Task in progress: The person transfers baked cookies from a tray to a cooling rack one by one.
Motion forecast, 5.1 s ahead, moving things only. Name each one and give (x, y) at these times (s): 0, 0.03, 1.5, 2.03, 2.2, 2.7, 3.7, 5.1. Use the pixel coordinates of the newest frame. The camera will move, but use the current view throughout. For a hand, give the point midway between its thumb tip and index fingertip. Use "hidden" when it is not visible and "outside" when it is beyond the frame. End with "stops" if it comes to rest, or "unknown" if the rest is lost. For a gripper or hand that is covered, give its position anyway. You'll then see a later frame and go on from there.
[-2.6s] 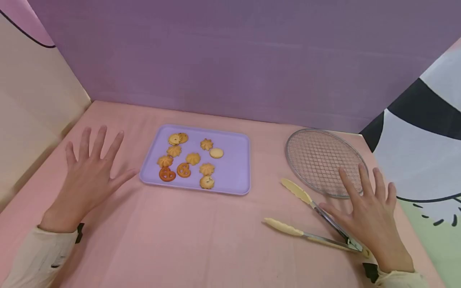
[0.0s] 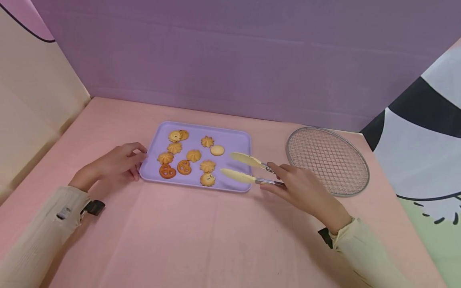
metal tongs with yellow tips: (259, 173) (258, 173) (234, 167) (235, 167) (235, 166) (242, 168) (264, 162) (320, 143)
golden swirl cookie: (207, 166) (207, 166) (210, 160) (210, 160) (210, 158) (215, 157) (235, 149) (293, 127)
right hand: (272, 176) (271, 175) (248, 172) (248, 172) (247, 170) (255, 171) (275, 167) (324, 147)

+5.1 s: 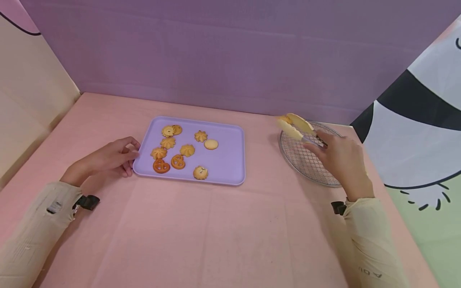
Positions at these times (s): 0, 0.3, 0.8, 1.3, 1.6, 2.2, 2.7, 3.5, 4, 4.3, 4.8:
metal tongs with yellow tips: (311, 137) (314, 136) (322, 140) (324, 143) (323, 144) (323, 145) (323, 142) (297, 140) (269, 151) (255, 157) (235, 156)
golden swirl cookie: (285, 121) (290, 120) (303, 124) (304, 129) (304, 130) stops
right hand: (315, 141) (319, 140) (327, 144) (330, 147) (330, 147) (329, 150) (328, 146) (306, 145) (281, 155) (267, 160) (248, 158)

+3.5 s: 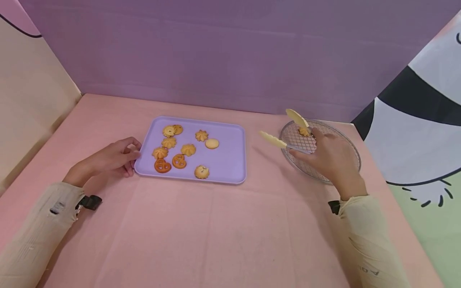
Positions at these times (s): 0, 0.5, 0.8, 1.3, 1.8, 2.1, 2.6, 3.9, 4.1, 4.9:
metal tongs with yellow tips: (298, 138) (271, 149) (257, 155) (236, 154) (233, 155) (233, 153) (232, 154) (250, 154) (259, 155) (297, 145)
pale smooth oval cookie: (212, 143) (212, 143) (212, 143) (212, 143) (212, 143) (212, 143) (211, 143) (223, 141) (232, 140) (270, 127)
right hand: (307, 143) (282, 154) (268, 158) (249, 157) (247, 163) (247, 162) (246, 162) (264, 162) (273, 163) (305, 154)

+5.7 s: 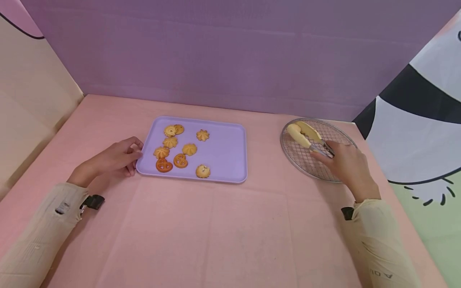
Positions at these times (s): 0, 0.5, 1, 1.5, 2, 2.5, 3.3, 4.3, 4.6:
metal tongs with yellow tips: (316, 145) (315, 147) (314, 148) (315, 148) (305, 147) (290, 148) (253, 160) (239, 162) (238, 166)
right hand: (324, 149) (323, 155) (323, 154) (323, 154) (314, 152) (299, 152) (267, 165) (252, 165) (249, 169)

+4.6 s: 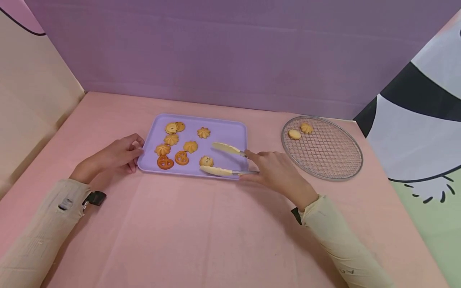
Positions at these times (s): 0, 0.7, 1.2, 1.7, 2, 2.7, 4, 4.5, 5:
metal tongs with yellow tips: (239, 163) (235, 165) (234, 165) (236, 163) (242, 165) (264, 163) (317, 142) (338, 139) (347, 144)
round cookie with dark specks: (207, 162) (208, 159) (207, 158) (207, 155) (214, 156) (234, 150) (289, 123) (310, 120) (323, 126)
right hand: (251, 166) (246, 167) (246, 166) (248, 166) (255, 168) (276, 166) (323, 146) (344, 142) (351, 146)

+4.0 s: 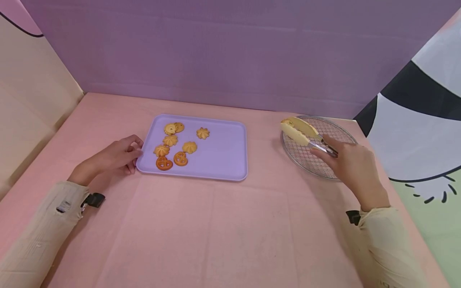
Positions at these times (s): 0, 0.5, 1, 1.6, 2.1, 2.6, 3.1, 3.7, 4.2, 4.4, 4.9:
metal tongs with yellow tips: (316, 142) (338, 139) (347, 144) (346, 148) (343, 150) (344, 147) (333, 140) (307, 141) (275, 144) (264, 146) (241, 146)
round cookie with dark specks: (288, 123) (309, 120) (323, 126) (324, 133) (320, 136) stops
right hand: (323, 146) (344, 142) (351, 146) (350, 151) (347, 153) (349, 152) (340, 148) (317, 147) (286, 151) (275, 148) (254, 148)

